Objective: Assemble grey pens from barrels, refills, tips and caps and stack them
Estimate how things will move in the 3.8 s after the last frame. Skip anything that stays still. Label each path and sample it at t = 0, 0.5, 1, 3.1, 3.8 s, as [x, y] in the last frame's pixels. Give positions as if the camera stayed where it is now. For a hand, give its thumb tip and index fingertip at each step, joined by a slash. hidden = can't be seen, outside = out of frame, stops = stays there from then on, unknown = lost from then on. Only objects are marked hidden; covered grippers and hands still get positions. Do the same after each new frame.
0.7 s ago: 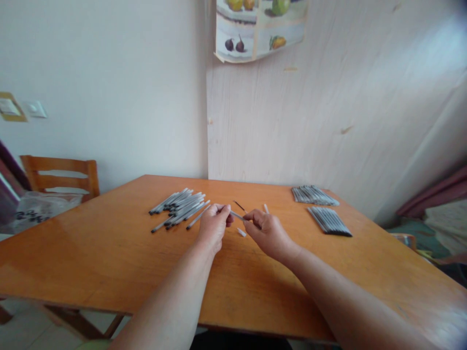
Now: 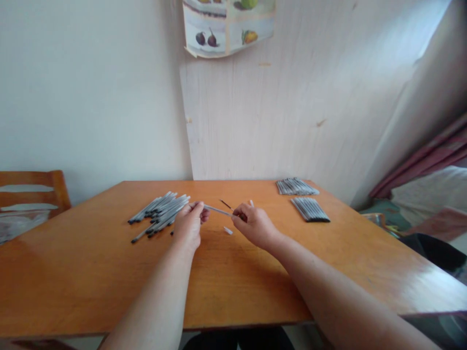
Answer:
grey capped pen: [220, 211] [231, 201] [285, 181] hidden hidden
right hand: [235, 218]/[234, 220] [245, 209]/[244, 214] [292, 188]/[293, 196] [325, 208]/[320, 216] [312, 206]/[311, 214]

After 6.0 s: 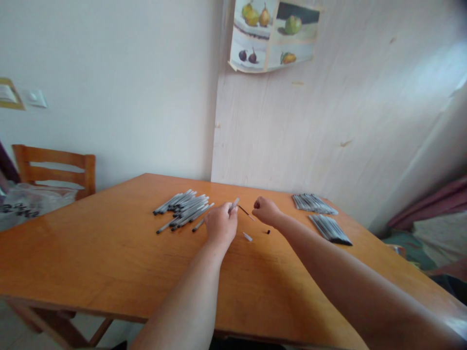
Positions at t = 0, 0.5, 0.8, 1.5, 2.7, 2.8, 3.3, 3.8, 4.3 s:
translucent grey pen barrel: [233, 206] [232, 206] [227, 206] [226, 215] [248, 214] [249, 213] [251, 218] [251, 219] [251, 223]
thin black ink refill: [246, 212] [246, 212] [241, 211] [228, 209] [272, 202] [272, 203] [272, 207] [272, 208] [269, 213]
left hand: [236, 209]/[235, 211] [234, 209]/[234, 212] [232, 207]/[233, 212] [230, 204]/[231, 207] [251, 221]/[252, 219] [251, 221]/[252, 219] [253, 224]/[255, 223] [254, 224]/[255, 223] [257, 228]/[259, 227]
right hand: [256, 212]/[256, 210] [249, 222]/[250, 216] unknown

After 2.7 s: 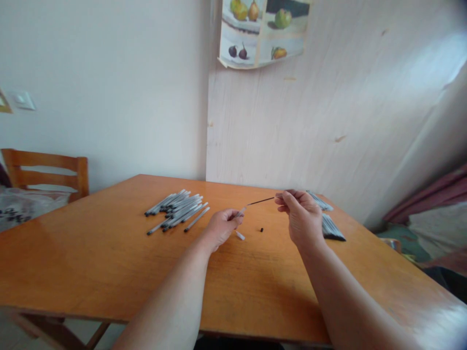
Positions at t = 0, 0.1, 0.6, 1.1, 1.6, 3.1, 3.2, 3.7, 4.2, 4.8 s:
translucent grey pen barrel: [239, 213] [240, 212] [242, 217] [242, 217] [243, 221] [244, 218] [245, 218] [246, 221] [247, 223] [248, 225]
thin black ink refill: [263, 200] [262, 201] [262, 205] [262, 206] [260, 211] hidden hidden hidden hidden hidden
small black pen tip: [262, 229] [262, 229] [262, 229] [262, 229] [262, 229] hidden [262, 219] [258, 215] [255, 216] [256, 219]
left hand: [243, 220]/[245, 218] [243, 220]/[244, 218] [245, 222]/[247, 222] [246, 223]/[248, 222] [249, 227]/[251, 226] [247, 223]/[249, 225] [248, 223]/[250, 225] [250, 227]/[252, 229] stops
right hand: [287, 194]/[286, 195] [286, 194]/[285, 195] [284, 195]/[282, 194] [283, 195]/[282, 194] [278, 198]/[280, 198] [265, 227]/[262, 226] [263, 221]/[262, 219] [261, 217]/[259, 214] [259, 219]/[257, 216] [258, 222]/[257, 221]

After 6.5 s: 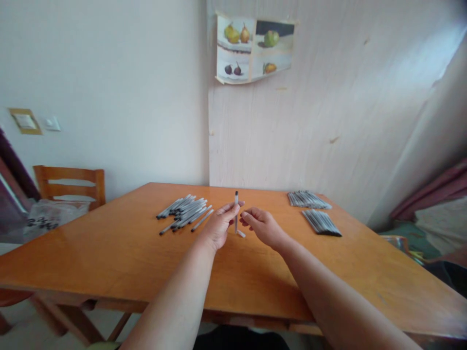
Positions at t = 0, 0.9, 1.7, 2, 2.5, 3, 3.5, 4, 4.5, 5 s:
translucent grey pen barrel: [236, 213] [238, 288] [241, 333] [233, 332] outside outside [230, 343] outside outside outside
small black pen tip: [236, 193] [226, 261] [223, 298] [211, 293] [203, 314] [199, 329] [207, 303] [220, 328] [222, 319] hidden
left hand: [240, 208]/[244, 206] [224, 249]/[247, 261] [219, 287]/[245, 307] [201, 291]/[225, 293] [207, 305]/[210, 302] [197, 309]/[204, 309] [191, 303]/[213, 295] [223, 333]/[219, 322] [215, 313]/[239, 304] [225, 337]/outside
right hand: [244, 215]/[242, 221] [245, 313]/[247, 314] outside outside outside outside outside outside outside outside

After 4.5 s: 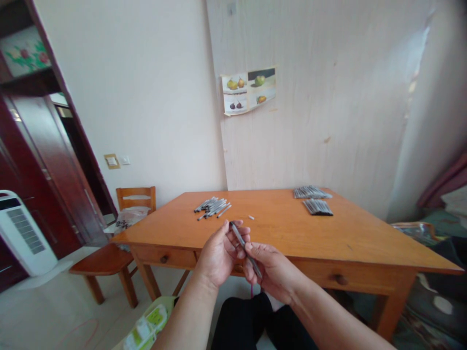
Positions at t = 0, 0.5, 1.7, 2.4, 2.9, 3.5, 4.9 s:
translucent grey pen barrel: [244, 247] [249, 256] [245, 238] [253, 243] [254, 242] [255, 237] [255, 246]
small black pen tip: [231, 224] hidden [251, 232] [258, 240] [259, 239] [261, 233] [264, 245]
left hand: [229, 222]/[239, 223] [231, 222]/[237, 233] [253, 240]/[256, 237] [257, 245]/[261, 252] [256, 245]/[262, 247] [259, 240]/[263, 250] [263, 249]/[263, 260]
right hand: [249, 243]/[243, 259] [251, 247]/[251, 267] [261, 234]/[256, 231] [263, 241]/[260, 245] [264, 241]/[263, 247] [268, 229]/[267, 240] [267, 240]/[266, 245]

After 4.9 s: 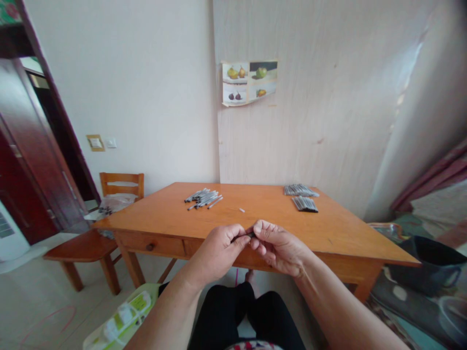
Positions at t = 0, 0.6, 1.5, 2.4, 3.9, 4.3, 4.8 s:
translucent grey pen barrel: [244, 235] [237, 245] [243, 230] [242, 233] [244, 240] [245, 239] [245, 236]
small black pen tip: [252, 234] [249, 223] [249, 225] [247, 227] [249, 239] [249, 238] [250, 235]
left hand: [251, 238]/[250, 249] [245, 227]/[250, 236] [244, 226]/[246, 240] [244, 235]/[247, 245] [249, 242]/[248, 258] [248, 243]/[246, 255] [248, 240]/[246, 249]
right hand: [256, 230]/[254, 234] [260, 219]/[253, 225] [255, 223]/[251, 233] [251, 227]/[247, 230] [254, 238]/[253, 245] [252, 239]/[255, 247] [251, 231]/[256, 243]

